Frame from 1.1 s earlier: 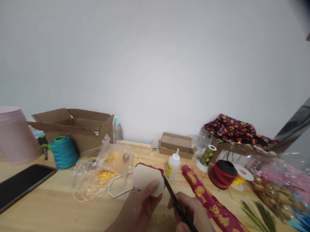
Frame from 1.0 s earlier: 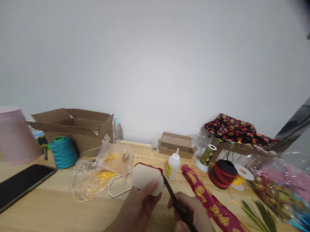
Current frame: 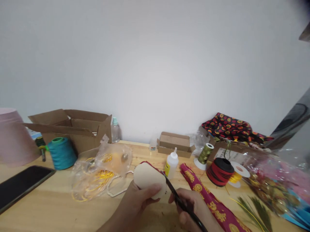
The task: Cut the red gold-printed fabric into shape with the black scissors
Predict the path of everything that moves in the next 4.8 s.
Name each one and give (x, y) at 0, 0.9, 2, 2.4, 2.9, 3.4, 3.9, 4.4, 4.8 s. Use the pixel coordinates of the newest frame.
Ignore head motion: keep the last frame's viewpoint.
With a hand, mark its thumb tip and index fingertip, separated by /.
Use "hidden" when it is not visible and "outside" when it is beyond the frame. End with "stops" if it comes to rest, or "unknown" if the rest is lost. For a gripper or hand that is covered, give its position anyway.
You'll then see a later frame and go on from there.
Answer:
black scissors: (180, 202) (186, 208) (185, 206) (186, 204) (184, 205) (184, 207) (182, 205) stops
oval wooden plaque faced with red fabric: (150, 180) (152, 183) (152, 185) (153, 186) (152, 185) (155, 188) (154, 185) (155, 187) (158, 190)
left hand: (163, 183)/(161, 179) (165, 190)/(164, 182) (166, 194)/(166, 185) (166, 196)/(167, 184) (163, 190)/(164, 183) (167, 196)/(168, 188) (163, 184)/(163, 181) (163, 185)/(164, 182) (168, 188)/(167, 185)
right hand: (180, 215)/(171, 208) (172, 218)/(174, 204) (171, 215)/(176, 206) (174, 210)/(182, 210) (172, 231)/(177, 203) (170, 212)/(183, 216) (168, 225)/(173, 205) (167, 228)/(173, 202) (166, 225)/(173, 204)

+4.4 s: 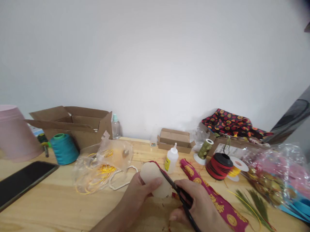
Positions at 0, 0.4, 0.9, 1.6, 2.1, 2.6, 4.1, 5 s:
black scissors: (181, 196) (181, 196) (182, 198) (181, 196) (183, 199) (184, 201) (187, 202) (185, 199)
oval wooden plaque faced with red fabric: (155, 180) (158, 183) (159, 185) (156, 183) (159, 188) (159, 189) (154, 194) (154, 192)
left hand: (163, 178)/(164, 176) (168, 181)/(167, 179) (168, 186)/(169, 183) (162, 175)/(161, 174) (167, 183)/(165, 180) (167, 184)/(165, 182) (161, 197)/(162, 191) (162, 194)/(164, 187)
right hand: (167, 218)/(172, 194) (166, 215)/(173, 197) (169, 203)/(179, 206) (174, 225)/(170, 198) (170, 212)/(174, 201) (171, 203)/(173, 205) outside/(179, 192) (175, 222)/(176, 198)

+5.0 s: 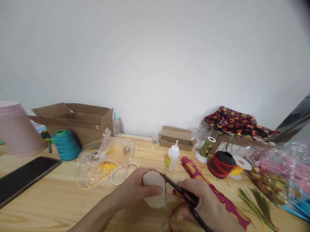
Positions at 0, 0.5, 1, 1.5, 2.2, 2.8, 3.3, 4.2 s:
black scissors: (186, 196) (187, 196) (185, 194) (192, 193) (187, 185) (162, 180) (174, 174) (164, 180)
oval wooden plaque faced with red fabric: (155, 189) (155, 188) (155, 188) (157, 193) (138, 179) (137, 188) (151, 169) (141, 168)
left hand: (162, 191)/(164, 184) (162, 190)/(165, 182) (163, 192)/(165, 182) (164, 196)/(168, 188) (150, 167)/(152, 171) (150, 183)/(147, 184) (153, 167)/(154, 158) (143, 160)/(143, 154)
right hand: (175, 219)/(177, 195) (179, 231)/(179, 197) (173, 223)/(181, 199) (177, 197)/(185, 199) (199, 187)/(174, 193) (141, 183)/(146, 168) (164, 165)/(169, 161) (150, 182)/(157, 170)

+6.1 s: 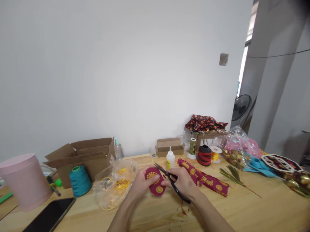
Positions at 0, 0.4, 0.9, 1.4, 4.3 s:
black scissors: (171, 180) (183, 191) (214, 196) (216, 197) (216, 197)
oval wooden plaque faced with red fabric: (155, 181) (145, 176) (165, 193) (153, 207) hidden
left hand: (159, 175)/(158, 170) (144, 174)/(143, 167) (161, 196)/(159, 190) (152, 210)/(157, 209) unknown
right hand: (161, 181)/(168, 182) (184, 203)/(180, 190) (225, 194)/(222, 198) (214, 167)/(215, 170) unknown

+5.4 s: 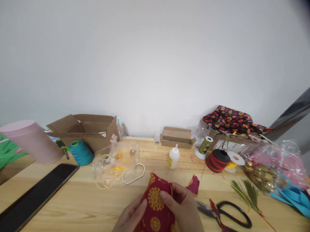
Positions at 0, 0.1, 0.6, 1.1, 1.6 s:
oval wooden plaque faced with red fabric: (155, 208) (156, 207) (156, 203) (155, 196) (148, 198)
red gold-printed fabric strip: (165, 189) (165, 188) (148, 226) (158, 226) (169, 226)
right hand: (161, 192)/(159, 193) (161, 190)/(159, 190) (163, 186)/(161, 186) (157, 192)/(156, 178) (158, 213)/(158, 207)

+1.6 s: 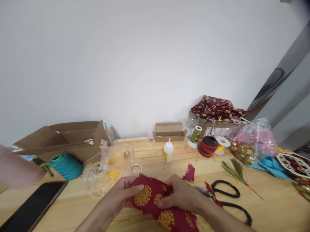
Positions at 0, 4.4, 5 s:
oval wooden plaque faced with red fabric: (148, 197) hidden (156, 203)
red gold-printed fabric strip: (172, 217) hidden (172, 188)

